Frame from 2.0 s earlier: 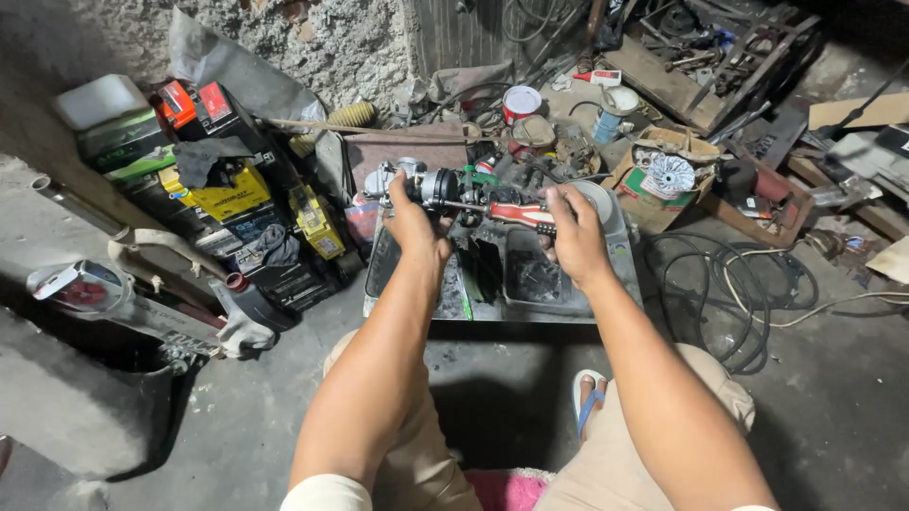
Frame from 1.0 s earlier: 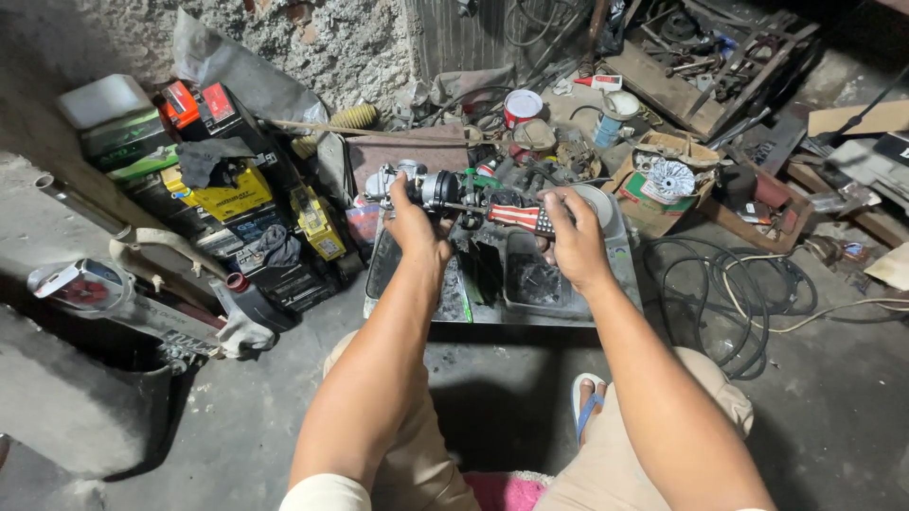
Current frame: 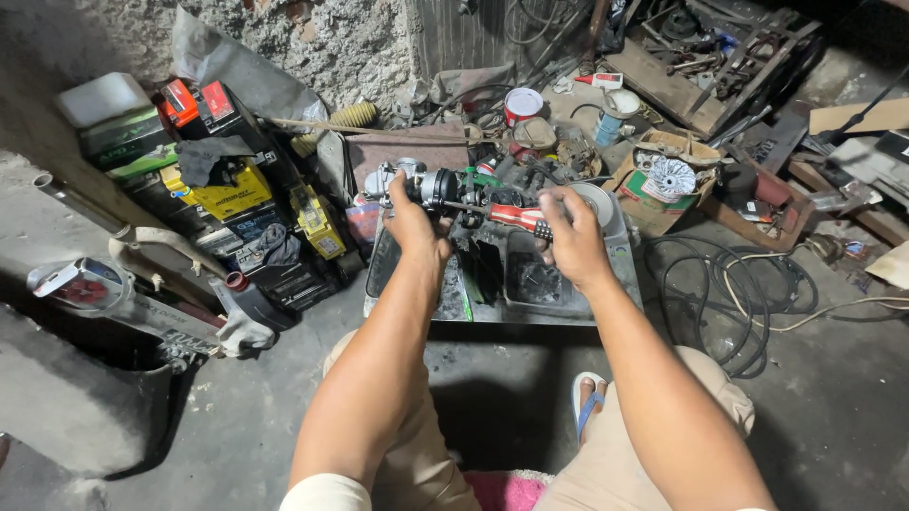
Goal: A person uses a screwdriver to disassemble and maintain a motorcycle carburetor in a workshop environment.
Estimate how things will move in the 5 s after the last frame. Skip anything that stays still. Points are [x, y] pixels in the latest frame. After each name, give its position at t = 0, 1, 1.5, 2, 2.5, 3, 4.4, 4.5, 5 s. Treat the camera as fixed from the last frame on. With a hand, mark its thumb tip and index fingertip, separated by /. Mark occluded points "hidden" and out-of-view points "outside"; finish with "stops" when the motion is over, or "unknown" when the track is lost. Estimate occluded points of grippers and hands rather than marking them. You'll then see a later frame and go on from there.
right hand: [544, 196]/[538, 196] [532, 208]/[540, 194] [540, 203]/[538, 196] [543, 196]/[536, 203] [527, 210]/[537, 197] [530, 215]/[543, 191] [534, 210]/[541, 193] [536, 204]/[539, 195] [527, 215]/[537, 195]

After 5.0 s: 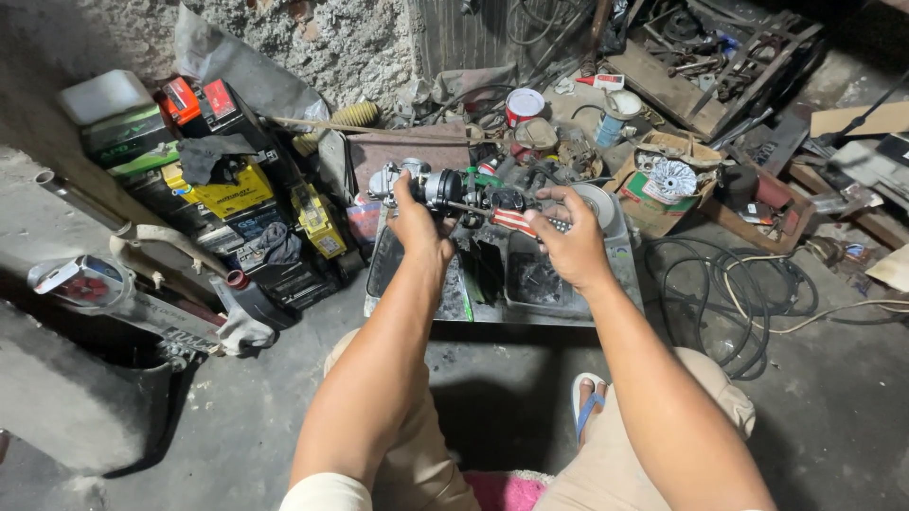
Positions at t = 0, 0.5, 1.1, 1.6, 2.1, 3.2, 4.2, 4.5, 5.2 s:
left hand: [406, 175]/[397, 213] [404, 170]/[399, 207] [401, 164]/[409, 187] [383, 162]/[412, 173] [387, 168]/[413, 179] [389, 160]/[401, 184] [393, 167]/[401, 190] stops
right hand: [528, 215]/[538, 196] [532, 212]/[543, 192] [533, 207]/[546, 188] [543, 199]/[540, 192] [545, 198]/[544, 186] [529, 214]/[548, 187] [542, 201]/[536, 195] [542, 203]/[530, 199] [535, 207]/[536, 194]

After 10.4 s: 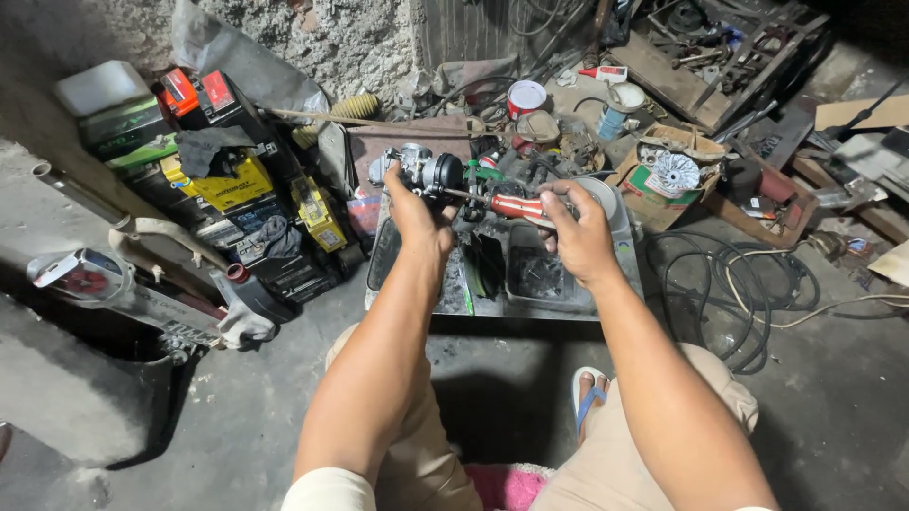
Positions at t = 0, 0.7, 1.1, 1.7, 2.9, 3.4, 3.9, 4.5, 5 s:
silver carburetor with black cap: [418, 170] [414, 169] [443, 174] [470, 177] [478, 176] [465, 179] [465, 171] [500, 168] [488, 172]
screwdriver with stars-and-stripes handle: [507, 204] [533, 173] [526, 205] [502, 197] [493, 207] [553, 220] [555, 187] [554, 183] [528, 211]
left hand: [392, 165]/[414, 180] [388, 156]/[415, 167] [423, 158]/[438, 176] [447, 159]/[459, 186] [452, 153]/[469, 190] [437, 159]/[458, 184] [442, 149]/[444, 176] [464, 142]/[485, 153] [501, 164]/[499, 167]
right hand: [546, 193]/[540, 189] [555, 189]/[552, 167] [500, 214]/[511, 200] [489, 203]/[496, 193] [498, 213]/[503, 198] [546, 238]/[558, 234] [530, 188]/[537, 202] [505, 207]/[543, 168] [501, 222]/[514, 171]

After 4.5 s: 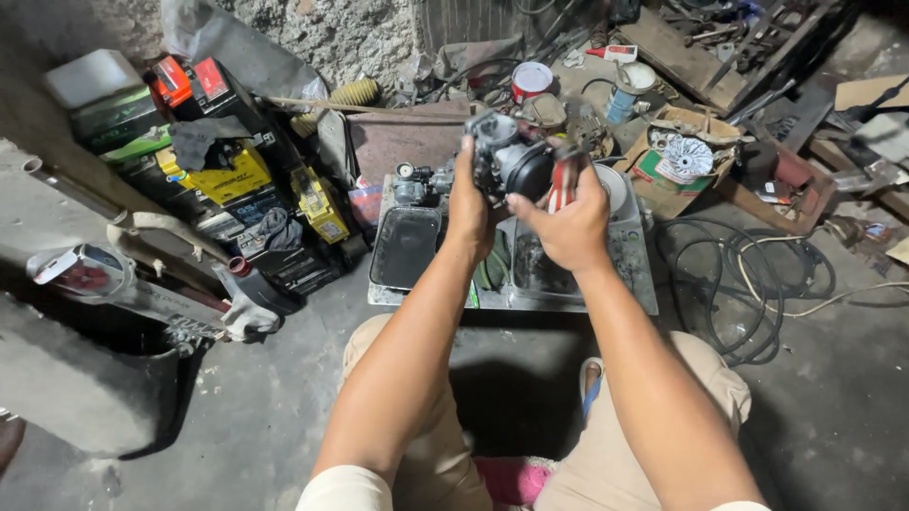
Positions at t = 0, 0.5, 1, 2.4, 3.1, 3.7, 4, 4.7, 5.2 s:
silver carburetor with black cap: [507, 158] [494, 161] [467, 172] [439, 162] [431, 149] [431, 157] [438, 163] [441, 157] [435, 162]
screwdriver with stars-and-stripes handle: [564, 173] [537, 204] [524, 214] [515, 219] [517, 236] [517, 225] [530, 202] stops
left hand: [468, 131]/[491, 142] [508, 153]/[505, 156] [438, 132]/[479, 139] [429, 130]/[442, 148] [443, 136]/[432, 140] [441, 143]/[428, 154] [432, 156]/[428, 175] [436, 143]/[429, 164] [427, 157]/[419, 176]
right hand: [511, 199]/[552, 158] [508, 215]/[522, 161] [497, 223]/[517, 177] [524, 226]/[513, 204] [522, 228]/[501, 214] [548, 232]/[532, 208] [549, 210]/[553, 196] [565, 194]/[567, 194] [579, 191]/[566, 195]

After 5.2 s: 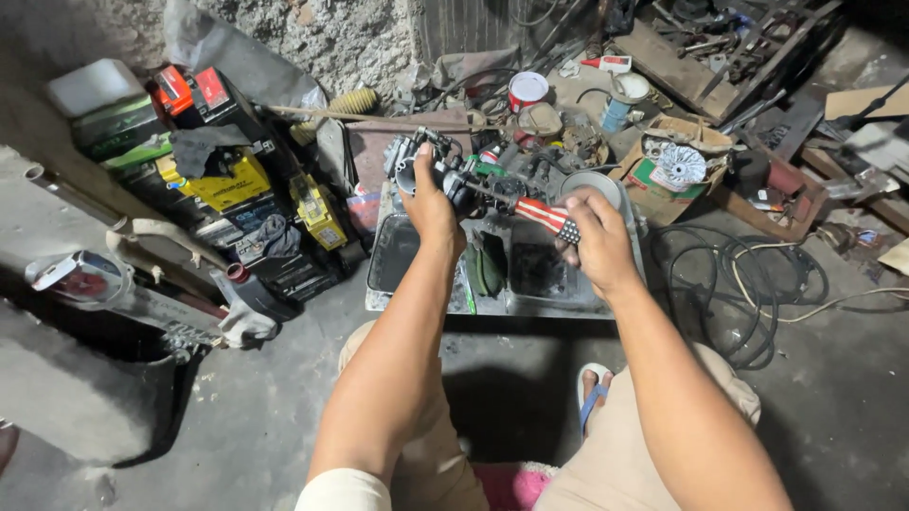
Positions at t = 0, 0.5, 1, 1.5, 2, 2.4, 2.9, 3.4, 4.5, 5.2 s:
screwdriver with stars-and-stripes handle: [530, 209] [523, 198] [520, 191] [525, 206] [521, 205] [525, 204] [521, 203] [523, 208] [521, 207] [514, 207]
right hand: [571, 199]/[558, 203] [565, 185]/[558, 194] [556, 183]/[551, 176] [577, 193]/[556, 204] [569, 197]/[552, 200] [570, 198]/[559, 196] [551, 207]/[558, 196] [568, 200]/[553, 208] [545, 209]/[554, 203] [540, 219]/[550, 199]

